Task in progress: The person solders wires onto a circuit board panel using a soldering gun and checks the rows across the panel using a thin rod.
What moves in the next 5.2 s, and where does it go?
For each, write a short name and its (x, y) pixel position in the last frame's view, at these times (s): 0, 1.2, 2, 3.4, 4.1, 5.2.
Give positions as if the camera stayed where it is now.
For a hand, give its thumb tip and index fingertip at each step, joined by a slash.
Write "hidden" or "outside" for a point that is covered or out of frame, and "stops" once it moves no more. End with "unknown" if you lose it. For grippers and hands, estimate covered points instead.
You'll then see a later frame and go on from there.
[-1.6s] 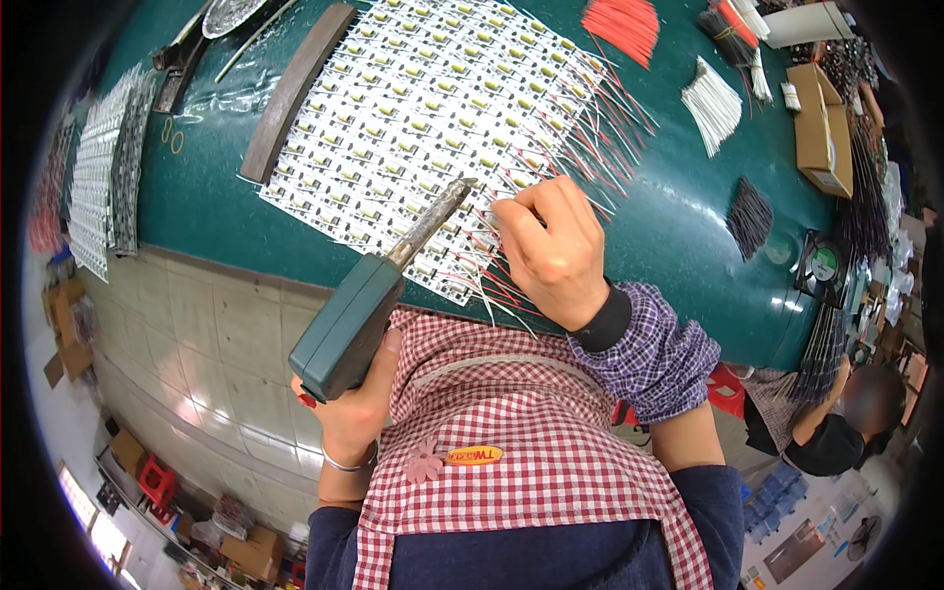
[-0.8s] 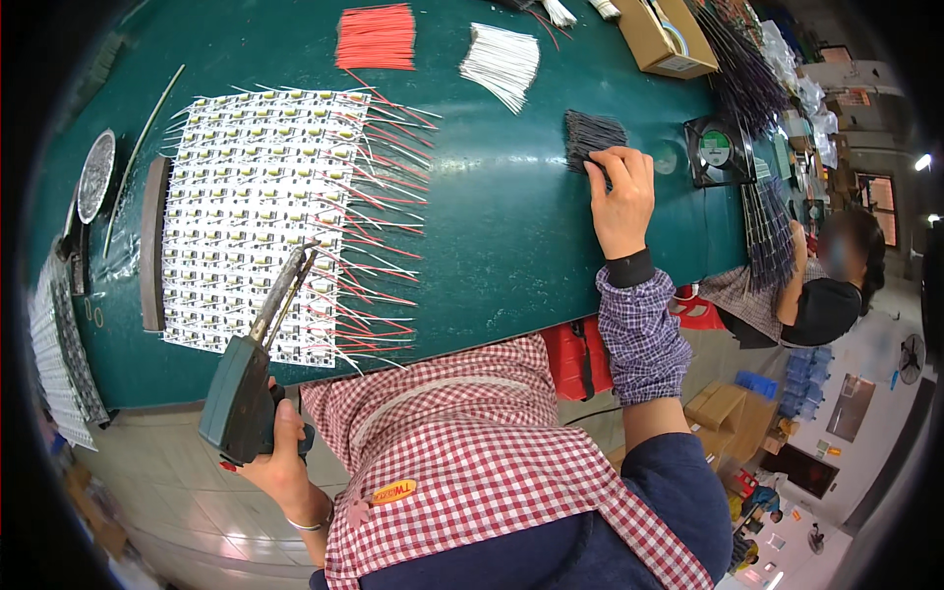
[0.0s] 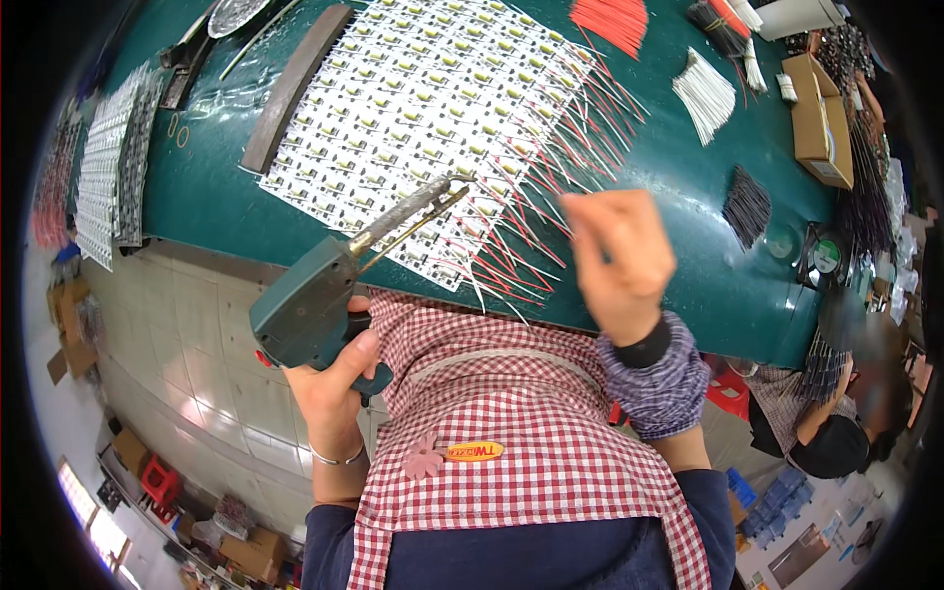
dark green soldering gun: (322, 288) (314, 275) (359, 307) (347, 323) (362, 326) (347, 337)
small bunch of black wires: hidden (770, 220) (474, 213) (465, 222) (460, 228) (457, 237)
left hand: (367, 336)/(335, 286) (362, 319)/(328, 273) (389, 339)/(371, 324) (377, 349)/(359, 334) (379, 356)/(364, 339) (372, 364)/(353, 347)
right hand: (585, 213)/(584, 197) (767, 228)/(771, 221) (489, 235)/(483, 217) (485, 243)/(477, 227) (479, 250)/(468, 234) (474, 259)/(467, 244)

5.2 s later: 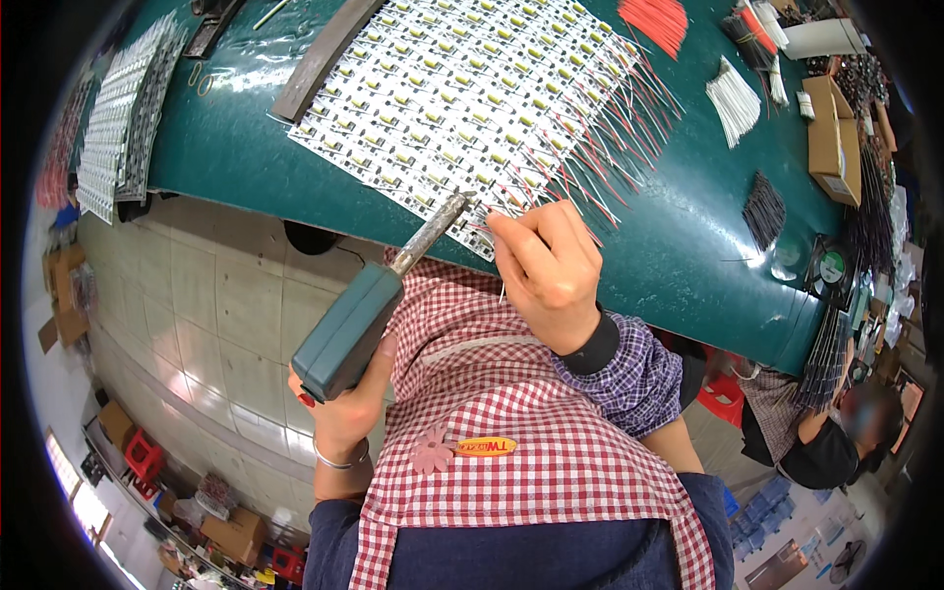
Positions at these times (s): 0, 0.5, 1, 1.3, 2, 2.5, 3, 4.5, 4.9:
dark green soldering gun: (361, 310) (371, 313) (356, 321) (353, 324) (361, 332) (350, 330) (236, 257) (226, 89) (231, 86)
small bunch of black wires: (490, 211) (484, 218) (485, 219) (479, 228) (471, 235) (473, 232) hidden hidden hidden
left hand: (387, 340)/(368, 321) (388, 346)/(372, 326) (382, 350)/(362, 330) (379, 351)/(357, 332) (381, 358)/(364, 340) (377, 357)/(359, 343) (292, 286)/(269, 259) (233, 109)/(210, 158) (246, 28)/(242, 18)
right hand: (505, 236)/(501, 218) (501, 239)/(492, 225) (501, 237)/(496, 222) (497, 250)/(492, 233) (492, 253)/(482, 239) (493, 252)/(485, 237) (498, 249)/(490, 237) (749, 233)/(756, 230) (725, 227)/(733, 234)

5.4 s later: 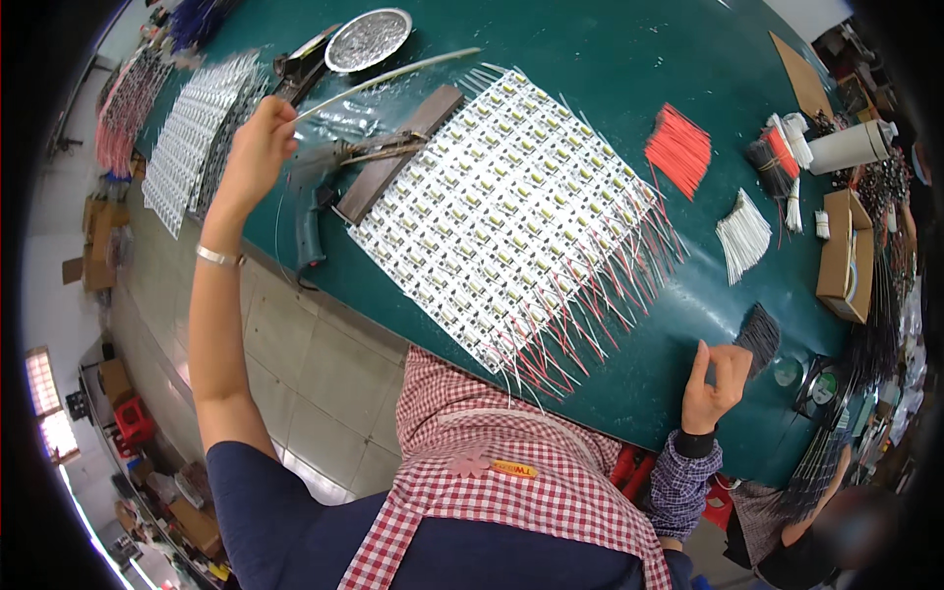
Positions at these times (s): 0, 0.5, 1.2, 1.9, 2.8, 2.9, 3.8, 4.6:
thin pale rod: (381, 78) (389, 352) (419, 314) (472, 249) (497, 230) (494, 231) (513, 243) (517, 245)
left hand: (293, 126)/(297, 119) (308, 420)/(319, 412) (349, 404)/(355, 385) (398, 341)/(399, 328) (417, 322)/(418, 311) (417, 321)/(419, 311) (434, 336)/(436, 323) (433, 339)/(465, 302)
right hand: (702, 344)/(707, 351) (565, 284)/(557, 273) (564, 300)/(560, 289) (571, 306)/(569, 291) (591, 166)/(579, 156) (588, 168)/(571, 155) (589, 178)/(587, 171) (589, 187)/(584, 179)

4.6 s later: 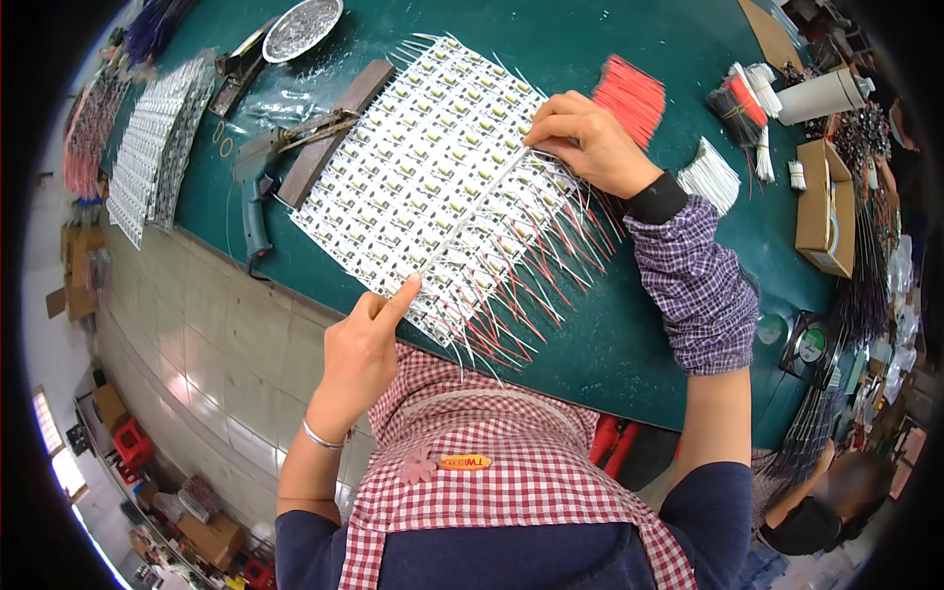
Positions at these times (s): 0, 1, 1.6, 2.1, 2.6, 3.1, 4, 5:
thin pale rod: (468, 214) (467, 219) (471, 221) (468, 224) (464, 221) (467, 224) (446, 205) (462, 186)
left hand: (386, 319)/(413, 276) (382, 310)/(428, 254) (384, 336)/(435, 258) (396, 320)/(438, 266) (390, 314)/(433, 252) (397, 314)/(438, 259) (374, 312)/(390, 275) (383, 289)/(408, 278)
right hand: (539, 146)/(532, 138) (499, 179)/(530, 150) (501, 185)/(525, 152) (505, 179)/(529, 148) (459, 278)/(446, 264) (467, 326)/(451, 293) (573, 139)/(562, 121) (564, 105)/(533, 91)

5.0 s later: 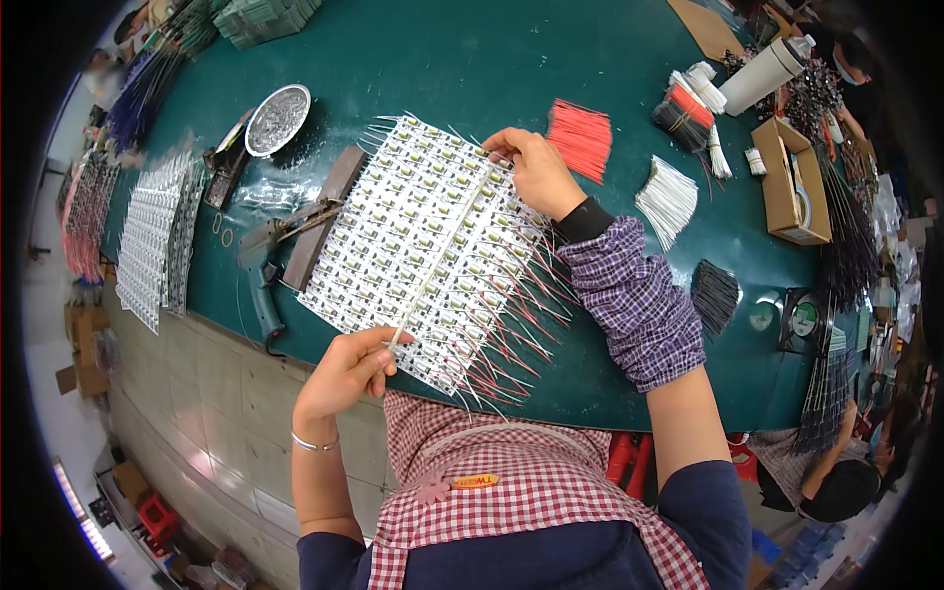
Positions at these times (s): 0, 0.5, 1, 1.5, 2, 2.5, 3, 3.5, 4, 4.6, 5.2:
thin pale rod: (443, 251) (445, 248) (448, 245) (446, 250) (443, 249) (443, 251) (456, 246) (470, 240) (472, 239) (479, 233) (481, 232)
left hand: (389, 353)/(410, 340) (393, 347)/(412, 333) (393, 346)/(413, 335) (397, 348)/(414, 336) (396, 350)/(413, 335) (395, 349)/(415, 333) (409, 341)/(428, 323) (422, 329)/(429, 301) (431, 313)/(442, 259) (420, 336)/(451, 256) (424, 335)/(456, 257)
right hand: (521, 157)/(491, 149) (520, 163)/(489, 149) (517, 153)/(487, 145) (514, 155)/(489, 144) (503, 158)/(487, 147) (492, 160)/(488, 145) (508, 160)/(490, 148) (523, 160)/(507, 154) (535, 154)/(504, 154) (543, 156)/(520, 153) (539, 185)/(518, 160)

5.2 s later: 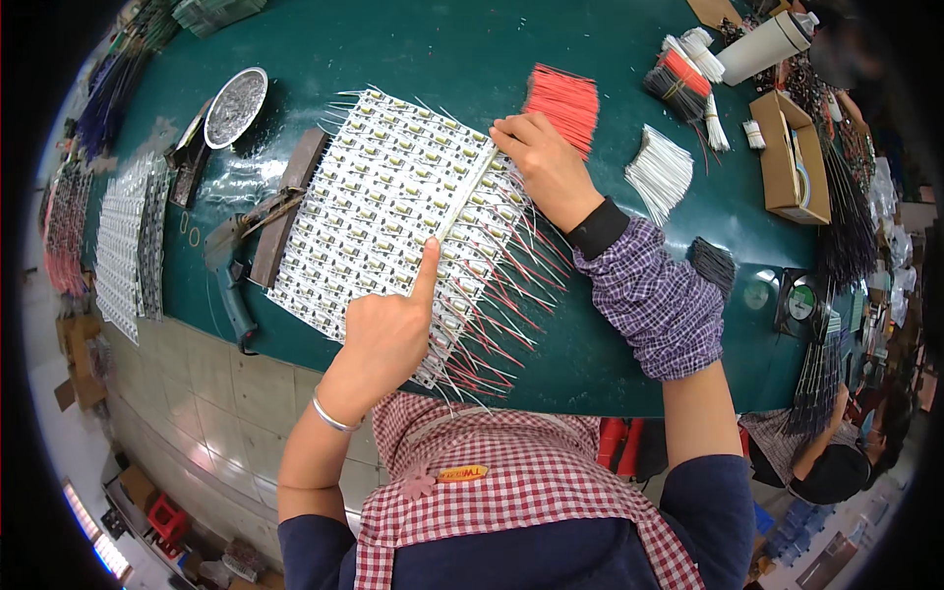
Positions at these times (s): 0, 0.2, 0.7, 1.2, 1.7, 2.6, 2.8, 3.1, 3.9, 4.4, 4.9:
dark green soldering gun: (223, 239) (223, 239) (223, 239) (223, 239) (223, 239) (219, 248) (173, 292) (189, 291) (204, 201) (281, 200) (394, 201)
thin pale rod: (456, 211) (455, 210) (366, 212) (357, 226) stops
left hand: (400, 322)/(429, 239) (400, 319)/(429, 236) (341, 310)/(351, 242) (336, 299)/(342, 263) (219, 310)/(211, 299) (234, 291)/(220, 285) (220, 314)/(210, 310) (225, 328)/(226, 289) (252, 263)/(227, 211) (319, 257)/(289, 205) (418, 251)/(405, 237)
right hand: (518, 157)/(494, 131) (519, 158)/(495, 131) (488, 251)/(496, 192) (489, 285)/(486, 236) (554, 148)/(560, 140) (563, 136)/(560, 130) (563, 135)/(559, 125) (565, 135)/(560, 124) (572, 151)/(563, 142) (535, 154)/(520, 145) (523, 176)/(506, 152)

